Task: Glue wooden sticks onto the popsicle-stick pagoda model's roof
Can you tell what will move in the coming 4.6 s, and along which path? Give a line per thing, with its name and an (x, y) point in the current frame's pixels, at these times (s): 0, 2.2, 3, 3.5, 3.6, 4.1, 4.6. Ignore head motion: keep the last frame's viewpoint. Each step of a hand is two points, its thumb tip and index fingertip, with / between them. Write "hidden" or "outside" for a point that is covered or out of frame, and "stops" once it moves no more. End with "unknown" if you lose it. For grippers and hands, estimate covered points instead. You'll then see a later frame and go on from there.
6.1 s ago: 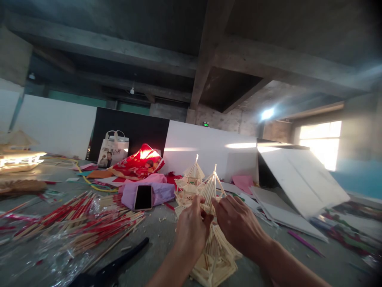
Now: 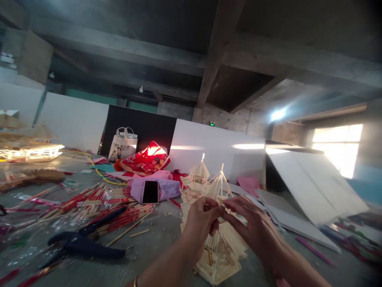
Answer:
short wooden stick: (220, 204) (151, 204) (218, 204) stops
left hand: (224, 205)/(215, 206) (153, 208)/(152, 209) (215, 205)/(205, 202) (216, 203)/(207, 199) stops

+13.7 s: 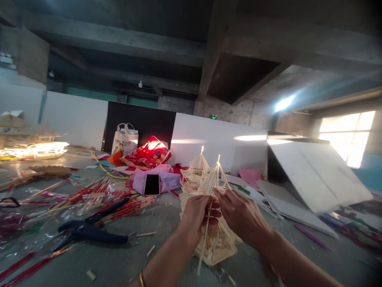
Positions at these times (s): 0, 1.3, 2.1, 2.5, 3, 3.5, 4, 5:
dark blue cutting pliers: (84, 230) (84, 230) (84, 230) (55, 226) (66, 193) (99, 217) (149, 231) hidden
long wooden stick: (205, 235) (204, 236) (96, 226) (28, 256) (49, 235) (111, 230) (149, 240) (145, 244)
left hand: (214, 197)/(217, 201) (213, 196)/(215, 198) (95, 231)/(101, 233) (23, 260)/(32, 264) (46, 235)/(53, 239) (111, 236)/(114, 236) (144, 248)/(149, 246) (137, 247)/(140, 244)
right hand: (223, 204)/(213, 190) (224, 204)/(213, 190) (146, 280)/(143, 278) (90, 247)/(99, 227) (119, 204)/(115, 204) (147, 231)/(154, 238) (166, 248)/(162, 257) unknown

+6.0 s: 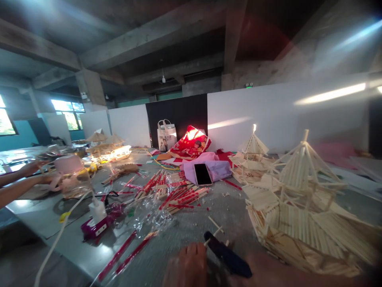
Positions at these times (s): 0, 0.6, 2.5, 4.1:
dark blue cutting pliers: (221, 250) (216, 244) (221, 242) (216, 238)
long wooden stick: (207, 242) (198, 237) (203, 236) (201, 231)
left hand: (198, 258)/(203, 260) (199, 241)/(201, 253) (200, 237)/(200, 246) (197, 239)/(201, 245)
right hand: (228, 282)/outside (227, 263)/outside (228, 258)/(235, 282) (228, 256)/(237, 279)

